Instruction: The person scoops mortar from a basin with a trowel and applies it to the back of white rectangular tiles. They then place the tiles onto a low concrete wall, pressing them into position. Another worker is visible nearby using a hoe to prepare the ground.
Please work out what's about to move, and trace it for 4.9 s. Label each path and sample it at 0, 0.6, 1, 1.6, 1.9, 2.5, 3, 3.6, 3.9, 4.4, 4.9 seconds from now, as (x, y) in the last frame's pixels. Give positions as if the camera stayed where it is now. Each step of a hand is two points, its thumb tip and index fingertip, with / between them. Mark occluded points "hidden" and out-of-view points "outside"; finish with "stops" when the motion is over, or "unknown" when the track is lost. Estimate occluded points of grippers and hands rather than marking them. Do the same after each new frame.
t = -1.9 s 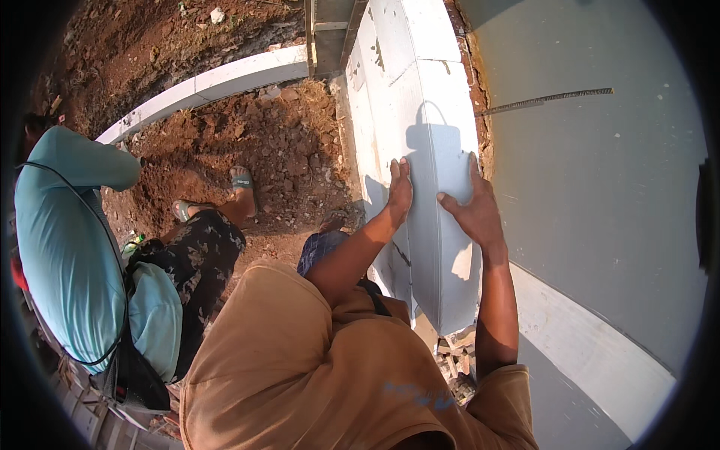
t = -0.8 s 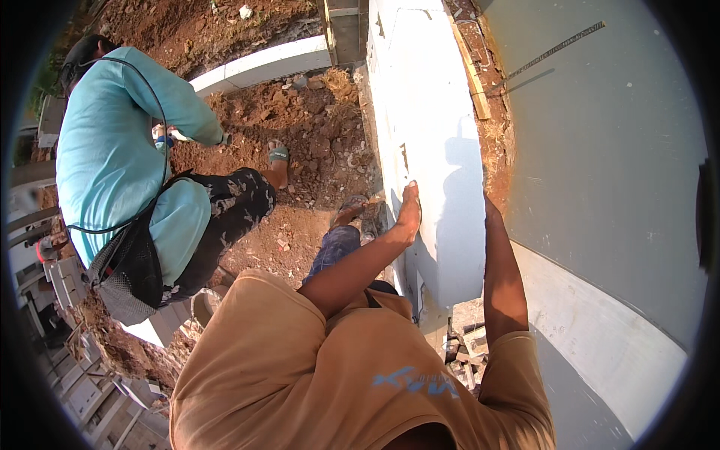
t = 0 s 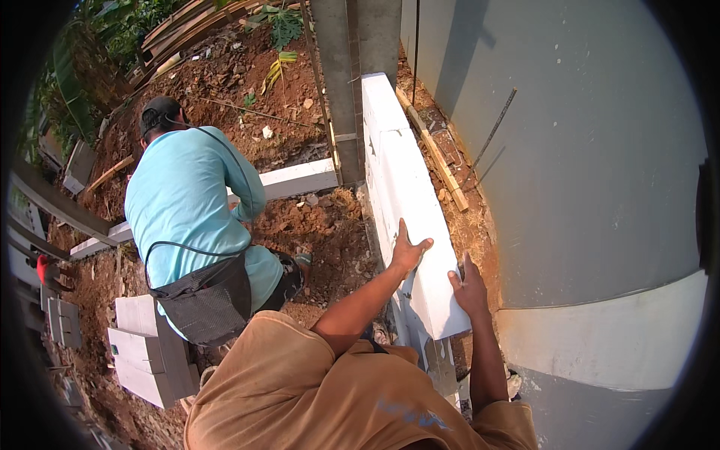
white rectangular block: (419, 225) (404, 205) (414, 210) (429, 248) (425, 254) (420, 251) (422, 250) (433, 248) (433, 247) (430, 257) (428, 255)
left hand: (432, 241)/(399, 222) (433, 242)/(399, 222) (431, 245)/(397, 224) (426, 246)/(413, 206) (425, 250)/(429, 225) (420, 252)/(428, 227) (420, 253)/(426, 227) (428, 248)/(435, 223) stops
right hand: (455, 267)/(465, 251) (414, 142)/(413, 166) (460, 250)/(452, 267) (411, 364)/(407, 370) (470, 432)/(470, 421) (477, 375)/(484, 366) (479, 374)/(480, 360) (482, 340)/(483, 326) (467, 337)/(461, 321) (465, 335)/(471, 324) (442, 332)/(449, 323)

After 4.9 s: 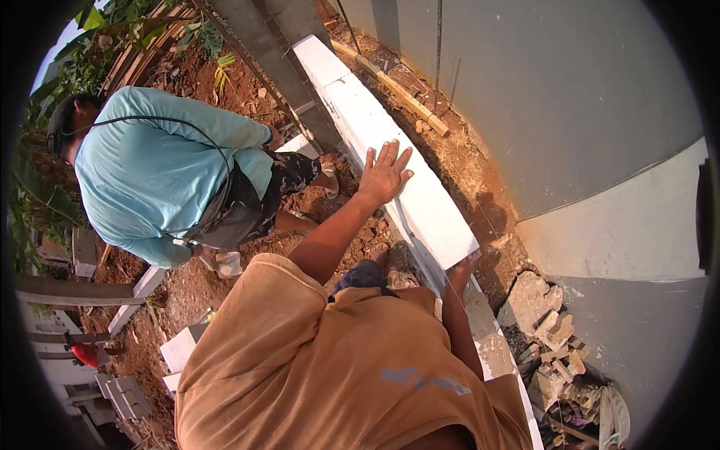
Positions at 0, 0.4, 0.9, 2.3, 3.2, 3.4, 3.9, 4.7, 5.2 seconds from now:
trowel with pale handle: hidden hidden (289, 395) (289, 395) (289, 395) (286, 384) (276, 388) (512, 384) (519, 398)
left hand: (410, 171)/(407, 147) (364, 233)/(348, 218) (345, 380)/(348, 383) outside/(345, 445) (332, 436)/(319, 436) (326, 441)/(316, 441) (320, 434)/(312, 434) (308, 383)/(295, 378) (338, 368)/(321, 359)
right hand: (454, 253)/(460, 243) (507, 205)/(481, 227) (344, 246)/(356, 252) (383, 399)/(384, 401) (300, 384)/(299, 377) (291, 379)/(288, 375) (294, 385)/(293, 378) (503, 413)/(516, 402) (507, 422)/(519, 415)

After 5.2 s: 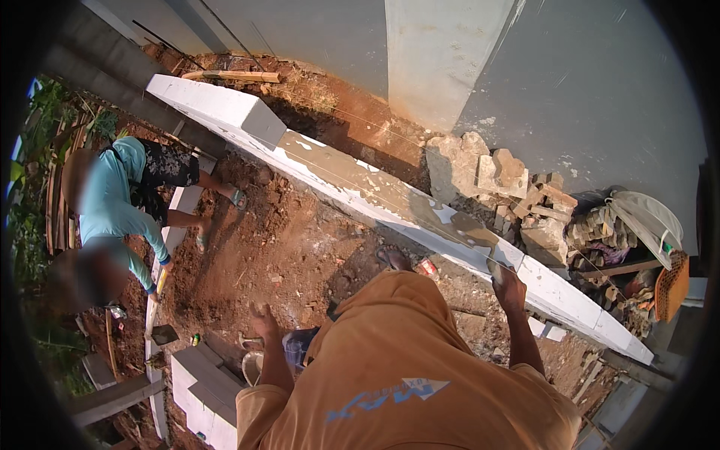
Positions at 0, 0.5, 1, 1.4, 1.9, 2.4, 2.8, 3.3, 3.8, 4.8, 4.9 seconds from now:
white rectangular block: (210, 418) (210, 418) (210, 418) (210, 418) (210, 418) (210, 418) (210, 418) (210, 418) (225, 437) (239, 410) (236, 407)
trowel with pale handle: (481, 242) (458, 220) (486, 223) (328, 239) (255, 361) (310, 400) stops
round mortar bucket with handle: (255, 369) (255, 369) (255, 369) (255, 369) (255, 369) (268, 382) (276, 408) (313, 413) stops
left hand: (267, 304)/(252, 304) (290, 327)/(278, 326) (284, 340)/(276, 346) (298, 361)/(286, 368) (311, 408)/(307, 416) (307, 405)/(300, 411) (309, 399)/(297, 407) (306, 403)/(301, 407) (245, 439)/(256, 431) (285, 412)/(294, 402) (287, 413)/(299, 402)
right hand: (494, 280)/(500, 262) (477, 258)/(481, 237) (492, 254)/(497, 237) (361, 264)/(349, 243) (258, 359)/(252, 350) (266, 392)/(268, 385) (273, 428)/(278, 419) (304, 427)/(311, 417) (226, 421)/(216, 402) (243, 392)/(250, 382) (247, 390)/(252, 379)

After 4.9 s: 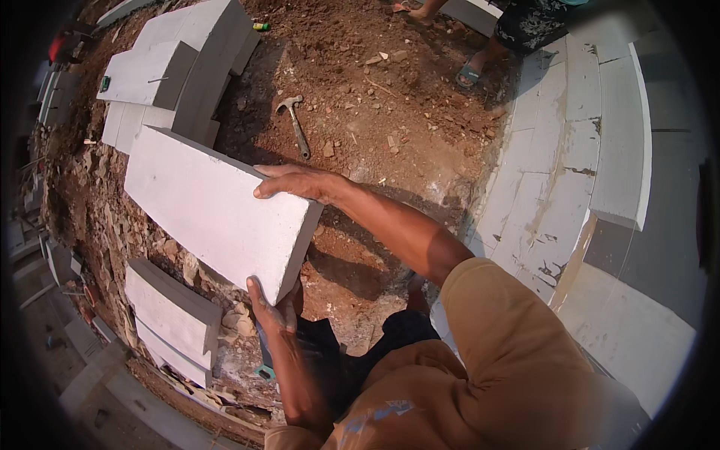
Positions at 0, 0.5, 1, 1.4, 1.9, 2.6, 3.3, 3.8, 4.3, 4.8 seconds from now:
white rectangular block: (219, 210) (401, 300) (415, 329) (377, 298) (362, 314) (325, 306) (358, 323) (377, 292) (393, 281) (390, 294)
trowel with pale handle: (239, 238) (239, 238) (239, 238) (239, 238) (239, 238) (242, 220) (227, 198) (436, 245) (402, 242) (420, 226)
left hand: (246, 279)/(260, 266) (352, 359)/(358, 350) (372, 363)/(375, 355) (333, 328)/(341, 324) (373, 308)/(347, 293) (402, 313)/(381, 293) (367, 302)/(354, 289) (315, 259)/(326, 253) (332, 244)/(339, 226) (332, 267)/(300, 223)
right hand: (260, 197)/(262, 170) (438, 316)/(428, 297) (441, 323)/(424, 324) (417, 292)/(394, 299) (416, 243)/(416, 233) (238, 232)/(233, 223) (270, 216)/(268, 195) (494, 314)/(497, 288) (464, 322)/(467, 298) (475, 310)/(481, 290)

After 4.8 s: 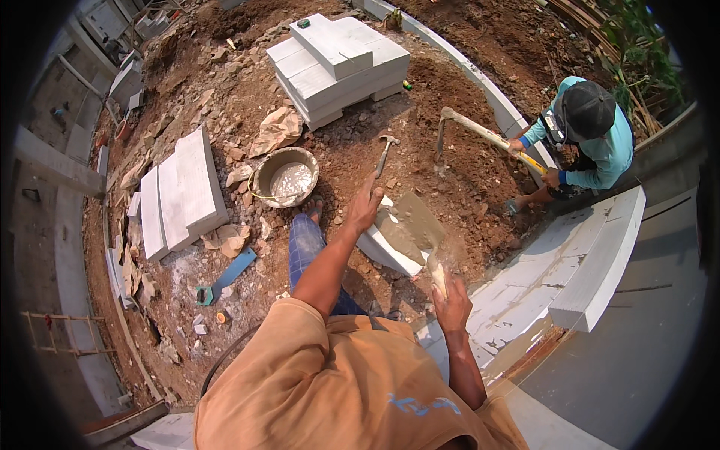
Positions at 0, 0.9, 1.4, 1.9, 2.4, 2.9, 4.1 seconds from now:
white rectangular block: (390, 240) (387, 242) (377, 239) (385, 252) (377, 252) (415, 212) (497, 445)
trowel with pale handle: (425, 234) (444, 227) (315, 173) (289, 172) stops
left hand: (381, 189)/(374, 171) (375, 191)/(376, 181) (380, 213)/(382, 212) (368, 213)/(371, 211) (351, 196)/(359, 199) (395, 185)/(403, 190) (495, 410)/(489, 417)
right hand: (435, 288)/(447, 267) (442, 288)/(455, 267) (335, 155)/(337, 149) (408, 285)/(414, 265) (382, 275)/(396, 259) (414, 275)/(457, 257) outside

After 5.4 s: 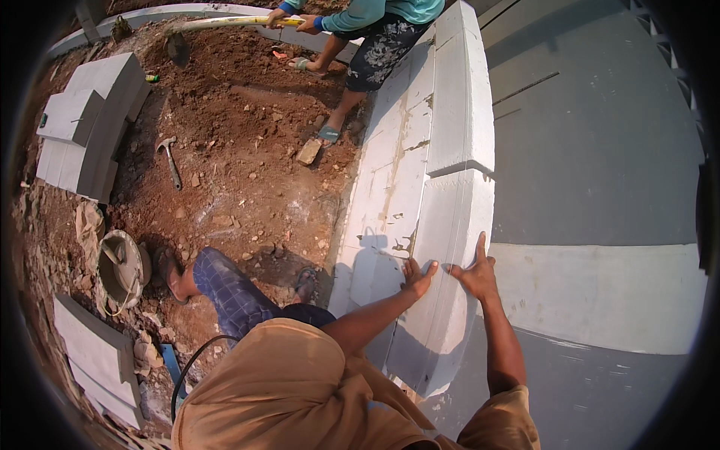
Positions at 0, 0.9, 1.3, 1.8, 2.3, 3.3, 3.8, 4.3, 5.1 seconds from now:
white rectangular block: (444, 276) (445, 272) (445, 261) (429, 249) (432, 244) (442, 280) (442, 278) (442, 270) (449, 280)
right hand: (449, 271)/(487, 233) (447, 262)/(483, 229) (482, 249)/(488, 238) (473, 179)/(449, 169) (476, 178)/(453, 170) (388, 407)/(393, 395) (372, 353)/(390, 352) (376, 353)/(388, 348) (418, 371)/(419, 360)

